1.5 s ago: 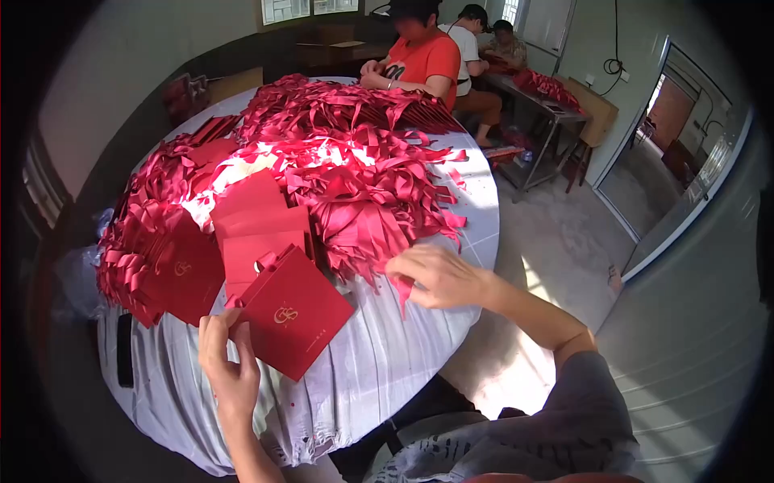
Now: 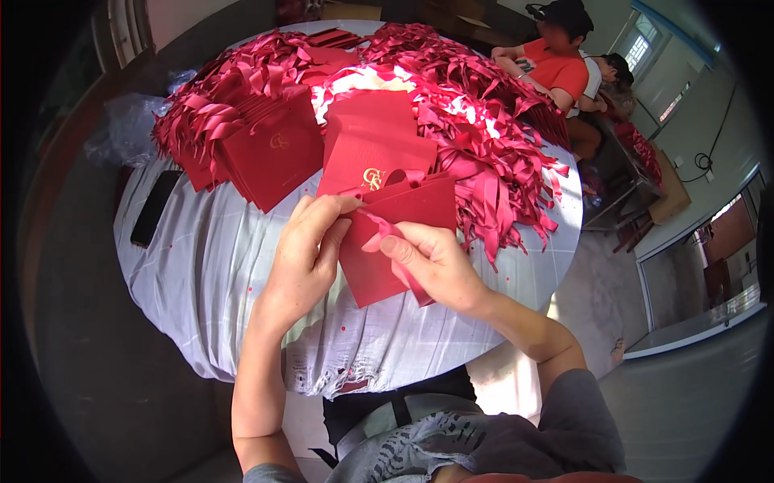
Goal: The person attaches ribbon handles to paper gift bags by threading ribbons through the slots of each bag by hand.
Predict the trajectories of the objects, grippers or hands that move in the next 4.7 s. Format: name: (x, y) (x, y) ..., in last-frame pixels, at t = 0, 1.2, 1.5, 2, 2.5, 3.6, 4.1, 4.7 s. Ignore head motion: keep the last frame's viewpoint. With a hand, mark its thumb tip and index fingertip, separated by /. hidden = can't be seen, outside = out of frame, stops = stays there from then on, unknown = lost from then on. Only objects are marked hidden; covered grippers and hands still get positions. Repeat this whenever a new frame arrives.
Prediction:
red paper gift bag with gold logo: (393, 235) (398, 230) (404, 227) (415, 228) (404, 264) (423, 253) (420, 251) (427, 241)
red satin ribbon: (397, 251) (376, 238) (374, 241) (455, 253) (438, 292) (415, 277) (404, 265) (419, 263)
left hand: (343, 223)/(354, 209) (340, 228)/(351, 209) (349, 243)/(357, 217) (356, 254)/(374, 225) (368, 258)/(372, 231) (382, 265)/(382, 244) (383, 262)/(382, 245) (385, 246)/(385, 229)
right hand: (381, 245)/(370, 251) (371, 236)/(363, 250) (372, 244)/(378, 252) (373, 241)/(376, 248) (395, 229)/(407, 228) (349, 153)/(342, 160) (344, 132)/(337, 138) (439, 288)/(440, 275)

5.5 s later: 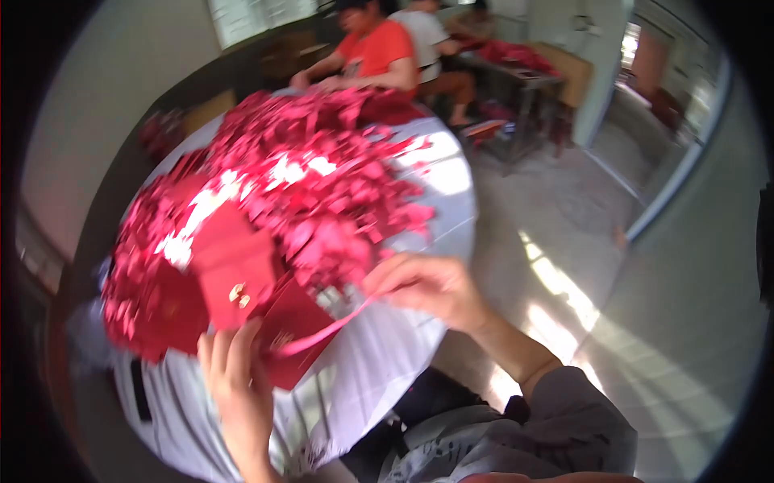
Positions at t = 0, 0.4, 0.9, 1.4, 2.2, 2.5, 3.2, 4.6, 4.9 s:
red paper gift bag with gold logo: (290, 332) (274, 344) (274, 343) (283, 344) (293, 352) (291, 351) (290, 353) (290, 346) (291, 338)
red satin ribbon: (327, 331) (312, 377) (303, 381) (318, 368) (321, 369) (322, 369) (320, 360) (270, 288) (270, 283)
left hand: (247, 354)/(249, 330) (255, 337)/(247, 319) (257, 327)/(250, 308) (267, 331)/(258, 315) (275, 338)/(271, 320) (270, 341)/(263, 316) (278, 341)/(260, 337) (291, 346)/(277, 338) (295, 344)/(282, 339)
right hand: (387, 304)/(377, 294) (332, 323)/(308, 308) (287, 324)/(282, 314) (287, 318)/(293, 317) (293, 321)/(297, 313) (287, 325)/(291, 313) (282, 322)/(295, 314) (259, 220)/(263, 251) (276, 308)/(292, 315)

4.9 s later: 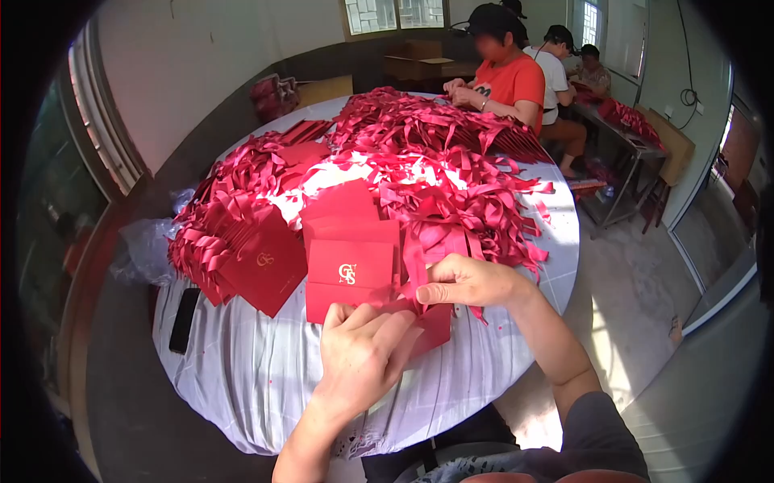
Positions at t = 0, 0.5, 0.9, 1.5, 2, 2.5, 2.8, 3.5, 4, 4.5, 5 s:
red paper gift bag with gold logo: (417, 326) (426, 328) (427, 332) (424, 327) (398, 347) (403, 358) (401, 363) (407, 379) (403, 383) (405, 390) (405, 393)
red satin ribbon: (414, 268) (419, 268) (425, 268) (419, 271) (398, 331) (395, 332) (399, 331) (394, 352) (393, 350) (393, 360) (390, 364)
left hand: (417, 332)/(410, 324) (415, 333)/(410, 326) (415, 337)/(408, 334) (412, 328)/(408, 321) (338, 307)/(339, 311) (372, 306)/(365, 307) (362, 303)/(360, 302) (356, 332)/(363, 332) (352, 318)/(350, 317) (342, 320)/(352, 316) (330, 311)/(309, 275)
right hand: (415, 293)/(418, 305) (416, 251)/(411, 242) (416, 236)/(431, 243) (416, 295)/(413, 289) (417, 282)/(417, 287) (409, 295)/(414, 294) (418, 298)/(419, 302) (405, 317)/(410, 314) (405, 333)/(407, 326) (402, 338)/(406, 330) (401, 338)/(404, 333)

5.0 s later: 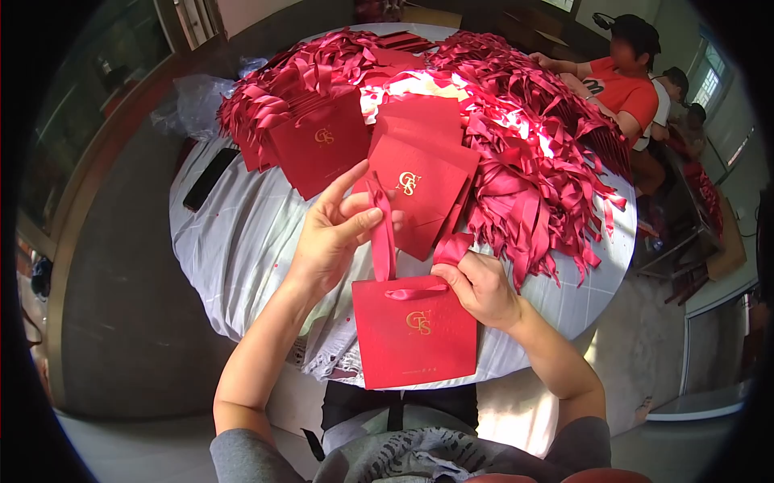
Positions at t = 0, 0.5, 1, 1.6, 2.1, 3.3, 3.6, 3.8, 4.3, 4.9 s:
left hand: (379, 210)/(369, 167) (380, 203)/(377, 172) (383, 209)/(382, 177) (438, 391)/(457, 332) stops
right hand: (437, 270)/(443, 267) (442, 253)/(442, 238) (460, 230)/(462, 224) (446, 283)/(449, 271) (442, 285)/(444, 278) (396, 262)/(414, 260) (392, 263)/(409, 262) (391, 255)/(402, 253) (387, 246)/(401, 245) (457, 224)/(470, 230)

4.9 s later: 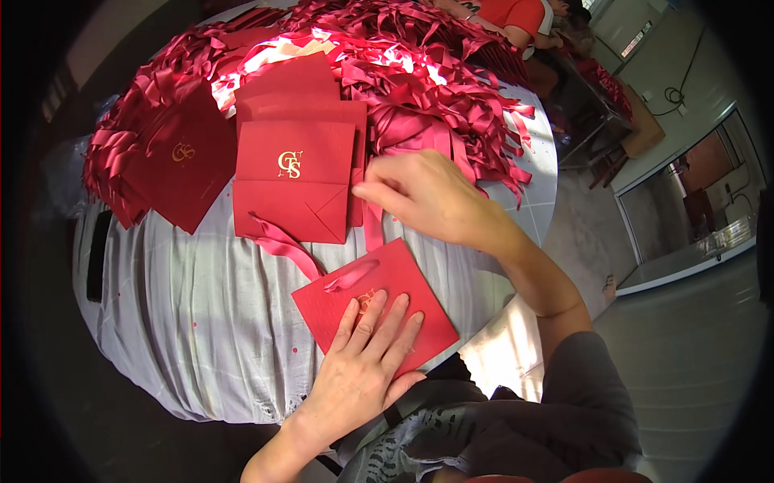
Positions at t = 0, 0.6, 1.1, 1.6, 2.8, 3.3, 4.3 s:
red paper gift bag with gold logo: (375, 312) (370, 319) (363, 326) (329, 346) (168, 164) (188, 163) (187, 166)
red satin ribbon: (351, 277) (337, 276) (321, 296) (300, 328) (163, 118) (192, 118) (166, 139)
red paper gift bag with gold logo: (293, 173) (293, 173) (293, 173) (293, 173) (293, 173) (293, 173) (304, 203)
left hand: (424, 376)/(419, 317) (414, 381)/(419, 330) (244, 319)/(271, 314) (210, 317)/(244, 300) (133, 145)/(112, 136) (165, 126)/(143, 129) (279, 172)/(303, 136)
right hand: (365, 194)/(382, 195) (376, 251)/(381, 259) (370, 273)/(399, 264) (329, 289)/(340, 281) (182, 99)/(179, 89) (236, 93)/(233, 80) (339, 200)/(352, 157)

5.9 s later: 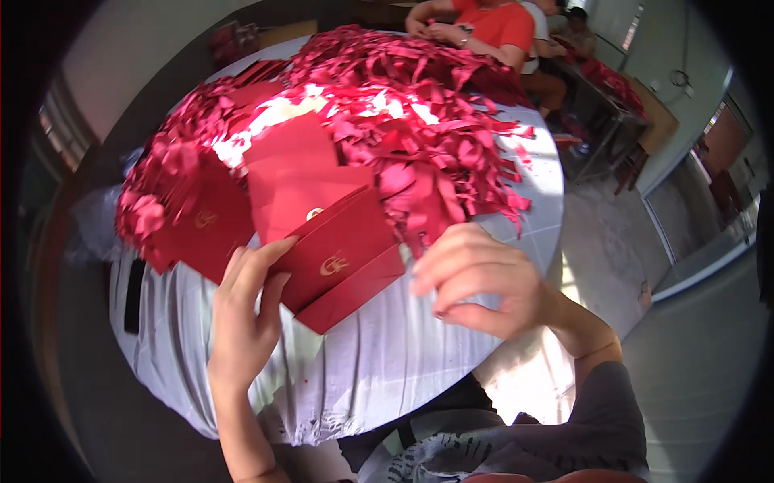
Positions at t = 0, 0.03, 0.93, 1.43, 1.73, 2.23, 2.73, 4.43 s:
red paper gift bag with gold logo: (336, 263) (334, 262) (325, 254) (337, 250) (348, 246) (341, 300) (342, 301) (344, 271)
red satin ribbon: (438, 314) (436, 323) (321, 274) (351, 287) (343, 283) (336, 303) (367, 296) (362, 295)
left hand: (280, 277)/(288, 243) (279, 276)/(287, 243) (289, 284)/(289, 245) (299, 296)/(306, 260) (302, 297)/(311, 259) (306, 307)/(295, 280) (310, 314)/(315, 294) (295, 290)/(291, 270)
right hand: (440, 312)/(440, 304) (435, 315)/(433, 309) (311, 276)/(324, 278) (321, 287)/(334, 292) (320, 285)/(323, 279) (323, 276)/(346, 273) (322, 272)/(329, 273) (427, 309)/(412, 292)

